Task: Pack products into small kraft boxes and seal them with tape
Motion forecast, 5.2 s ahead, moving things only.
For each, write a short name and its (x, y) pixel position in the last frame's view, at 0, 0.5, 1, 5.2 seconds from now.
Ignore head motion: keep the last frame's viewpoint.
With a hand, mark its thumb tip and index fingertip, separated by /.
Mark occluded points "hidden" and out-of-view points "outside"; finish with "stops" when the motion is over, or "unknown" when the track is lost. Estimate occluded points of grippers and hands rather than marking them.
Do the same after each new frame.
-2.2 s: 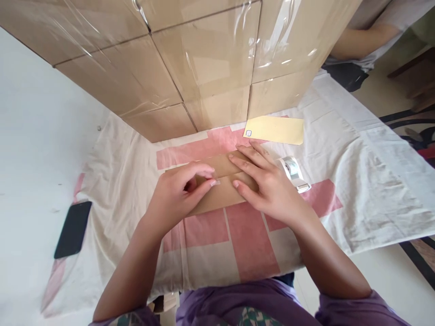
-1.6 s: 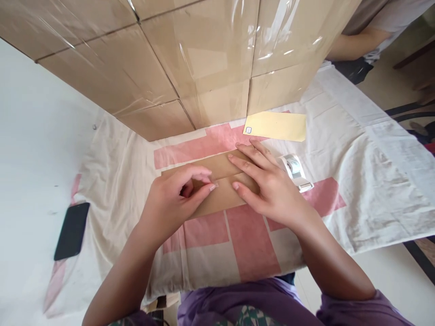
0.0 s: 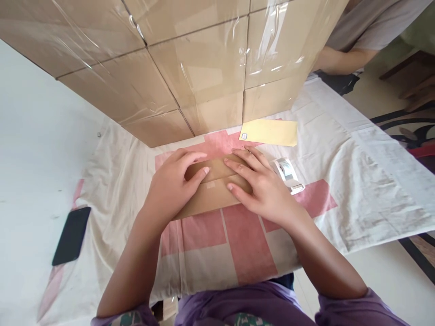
small kraft box: (212, 186) (202, 185) (184, 193) hidden
left hand: (207, 169)/(208, 160) (211, 206)/(209, 180) (211, 208)/(209, 183) unknown
right hand: (231, 184)/(224, 163) (258, 143)/(250, 139) (246, 137)/(244, 131) (245, 206)/(243, 210)

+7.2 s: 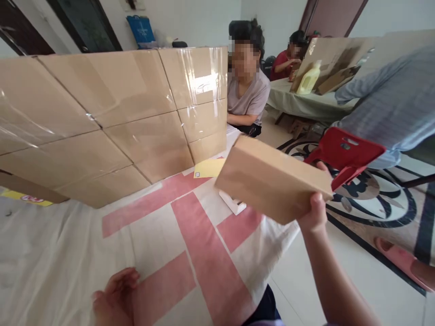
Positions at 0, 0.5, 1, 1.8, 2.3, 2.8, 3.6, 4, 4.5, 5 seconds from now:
small kraft box: (272, 179) (234, 132) (177, 143) hidden hidden hidden hidden hidden hidden hidden
small kraft box: (27, 186) (27, 186) (27, 186) (22, 172) hidden (138, 263) (139, 287) (146, 292) (132, 293) (130, 283)
yellow snack box: (29, 197) (29, 197) (29, 197) outside hidden hidden (45, 242) (71, 297) (142, 274) (143, 278)
right hand: (306, 193)/(314, 163) (236, 138)/(252, 127) (84, 215)/(74, 202) (35, 196)/(41, 177) outside outside (195, 228)/(177, 201) (194, 229)/(177, 204) (190, 242)/(171, 213) (186, 239)/(170, 214)

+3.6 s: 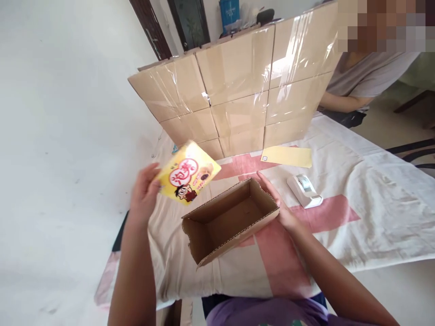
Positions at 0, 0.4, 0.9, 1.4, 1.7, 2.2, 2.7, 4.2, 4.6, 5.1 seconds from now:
small kraft box: (230, 220) (235, 225) (232, 220) (228, 214) (227, 215) (221, 216) (219, 220) (224, 214) (215, 210) (215, 210)
yellow snack box: (188, 172) (216, 202) (236, 213) (229, 217) (229, 216) (219, 207) stops
left hand: (165, 180)/(164, 166) (181, 221)/(185, 195) (214, 225)/(225, 211) (212, 230)/(219, 211) (211, 229)/(219, 212) (194, 263)/(182, 231) (190, 245)/(184, 221) (239, 224)/(227, 203) (305, 234)/(299, 205) (316, 203)/(305, 174)
right hand: (279, 199)/(258, 173) (275, 200)/(256, 176) (272, 207)/(253, 182) (268, 205)/(250, 182) (269, 205)/(252, 183) (264, 227)/(248, 200) (252, 223)/(243, 200) (282, 208)/(275, 194) (327, 195)/(322, 194) (306, 190)/(324, 198)

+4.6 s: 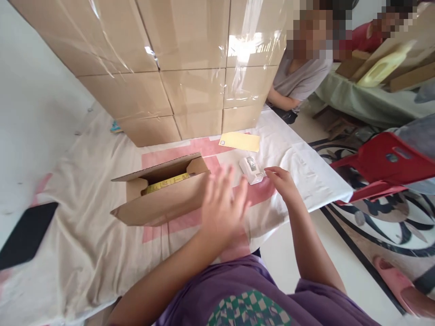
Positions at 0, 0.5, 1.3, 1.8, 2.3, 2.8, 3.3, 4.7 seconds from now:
small kraft box: (163, 190) (163, 190) (163, 190) (163, 190) (163, 190) (163, 190) (168, 181) (176, 185)
piece of clear tape: hidden hidden (258, 179) (257, 181) (257, 187) (219, 212) (152, 196) (174, 177)
left hand: (246, 201)/(243, 177) (259, 179)/(253, 155) (257, 174)/(252, 155) (259, 177)/(254, 155) (259, 194)/(259, 182) (207, 218)/(211, 216) (153, 197)/(157, 196) (175, 180)/(170, 180)
right hand: (266, 171)/(263, 171) (252, 168)/(264, 174) (257, 176)/(264, 187) (257, 181)/(264, 190) (255, 187)/(255, 193) (222, 203)/(222, 199) (182, 173)/(171, 154) (186, 192)/(177, 170)

